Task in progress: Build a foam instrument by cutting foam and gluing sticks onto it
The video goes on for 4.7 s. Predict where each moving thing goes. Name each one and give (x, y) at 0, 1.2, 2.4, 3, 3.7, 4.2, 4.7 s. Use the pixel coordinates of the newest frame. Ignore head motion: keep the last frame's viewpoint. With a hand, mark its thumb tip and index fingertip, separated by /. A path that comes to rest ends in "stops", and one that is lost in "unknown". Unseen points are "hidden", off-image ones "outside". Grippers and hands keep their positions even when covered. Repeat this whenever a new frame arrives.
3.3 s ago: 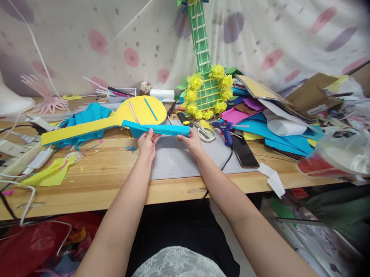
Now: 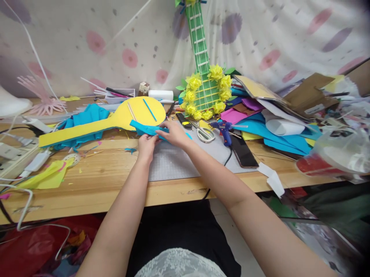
blue foam sheet: (153, 131) (150, 132) (147, 131) (148, 132) (148, 131) (129, 132) (131, 123)
left hand: (160, 134)/(158, 132) (156, 132)/(154, 133) (155, 129)/(154, 134) (142, 128)/(144, 131) (159, 130)/(161, 133) (151, 128)/(151, 132) (152, 128)/(150, 130)
right hand: (159, 131)/(160, 129) (158, 127)/(159, 127) (173, 138)/(174, 137) (173, 139)/(175, 139) (175, 138)/(175, 139) (206, 135)/(206, 132) (205, 135)/(205, 134)

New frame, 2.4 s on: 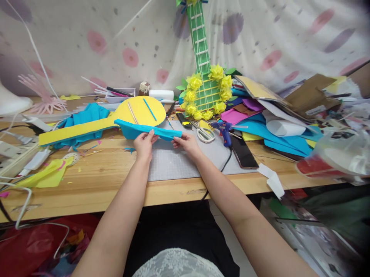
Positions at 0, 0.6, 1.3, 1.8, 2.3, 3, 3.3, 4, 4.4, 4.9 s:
blue foam sheet: (147, 131) (148, 132) (148, 131) (129, 132) (131, 122) (131, 127) (129, 127) (139, 126) stops
white-handled scissors: (203, 133) (203, 133) (203, 133) (201, 132) (200, 132) (196, 133) (186, 142) (179, 140) stops
left hand: (155, 129)/(154, 134) (142, 127)/(144, 130) (159, 130)/(160, 133) (151, 127)/(150, 131) (151, 128)/(150, 130) (143, 127)/(139, 128) (142, 126)/(137, 127) (149, 126)/(144, 126) stops
right hand: (172, 138)/(174, 137) (173, 139)/(174, 139) (174, 138)/(175, 139) (206, 135)/(206, 132) (205, 135)/(205, 135) (191, 142)/(194, 136) (187, 152)/(190, 147) (178, 145)/(187, 150) stops

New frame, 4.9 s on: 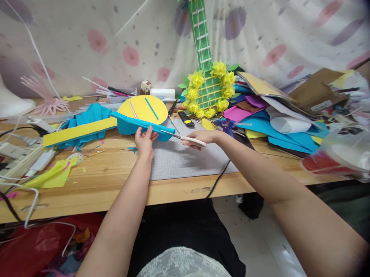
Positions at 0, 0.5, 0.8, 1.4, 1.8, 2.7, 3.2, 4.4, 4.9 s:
blue foam sheet: (142, 125) (142, 125) (143, 125) (147, 127) (149, 127) (149, 128) (150, 127) (152, 125) (148, 126)
white-handled scissors: (183, 138) (184, 138) (185, 138) (185, 137) (185, 136) (186, 135) (182, 136) (183, 136) (198, 136)
left hand: (152, 125)/(146, 126) (152, 126)/(146, 126) (153, 126)/(147, 127) (159, 128)/(156, 132) (160, 128)/(157, 132) (163, 129)/(159, 133) stops
right hand: (181, 145)/(190, 148) (183, 145)/(191, 147) (184, 146)/(193, 147) (185, 143)/(191, 146) (185, 142)/(194, 145) (186, 143)/(193, 144) (181, 142)/(188, 146) (183, 143)/(192, 145) (199, 142)/(204, 147)

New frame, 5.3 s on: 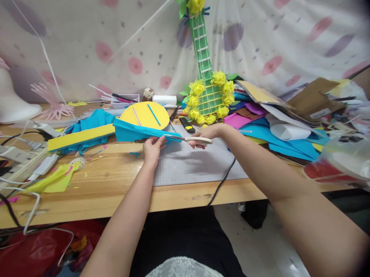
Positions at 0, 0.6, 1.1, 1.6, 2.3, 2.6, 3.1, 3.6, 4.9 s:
blue foam sheet: (143, 133) (148, 131) (149, 130) (155, 129) (156, 130) (158, 131) (161, 132) (160, 132) (157, 133)
white-handled scissors: (188, 138) (182, 138) (182, 139) (182, 140) (181, 140) (181, 140) (180, 140) (181, 139) (177, 137)
left hand: (165, 135)/(162, 138) (170, 138)/(168, 141) (169, 136)/(167, 140) (172, 137)/(171, 142) (172, 137)/(171, 142) (174, 138)/(173, 143) (175, 138)/(171, 144) (175, 138)/(171, 144) (172, 136)/(168, 143)
right hand: (188, 145)/(193, 149) (181, 145)/(187, 146) (181, 148)/(185, 147) (181, 146)/(185, 148) (182, 147)/(188, 148) (181, 146)/(184, 148) (180, 145)/(185, 148) (179, 145)/(184, 149) (176, 143)/(183, 144)

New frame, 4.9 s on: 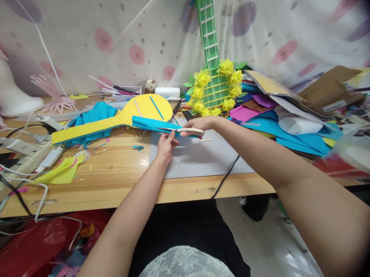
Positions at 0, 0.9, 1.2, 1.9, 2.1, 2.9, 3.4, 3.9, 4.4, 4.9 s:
blue foam sheet: (160, 126) (162, 125) (163, 126) (163, 123) (167, 119) (179, 114) (179, 116) (178, 115) (163, 126) (161, 125)
thin blue foam strip: hidden hidden hidden (181, 139) (177, 139) (153, 145) (150, 146) (149, 145) (149, 141) (167, 149)
left hand: (176, 129)/(172, 136) (177, 131)/(173, 137) (177, 130)/(174, 136) (179, 134)/(174, 138) (178, 132)/(173, 135) (158, 145)/(155, 145) (156, 146)/(153, 146) (156, 145)/(152, 146) (154, 137)/(150, 137) (169, 143)/(168, 143)
right hand: (180, 137)/(187, 138) (176, 138)/(179, 138) (176, 137)/(180, 139) (180, 132)/(189, 135) (184, 130)/(194, 135) (180, 134)/(188, 144) (177, 137)/(187, 144) (176, 137)/(187, 141) (178, 130)/(183, 133) (175, 140)/(183, 136)

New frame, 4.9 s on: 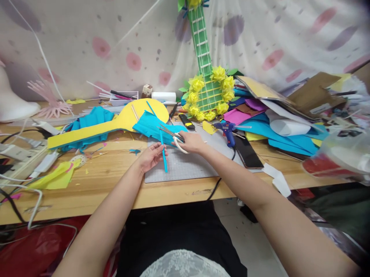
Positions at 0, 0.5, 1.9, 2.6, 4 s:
left hand: (165, 146)/(164, 146) (167, 148)/(165, 148) (166, 149)/(164, 149) (149, 140)/(146, 139) (150, 142)/(150, 141)
right hand: (172, 143)/(179, 139) (167, 145)/(176, 142) (167, 143)/(178, 147) (174, 141)/(179, 137) (172, 147)/(179, 142)

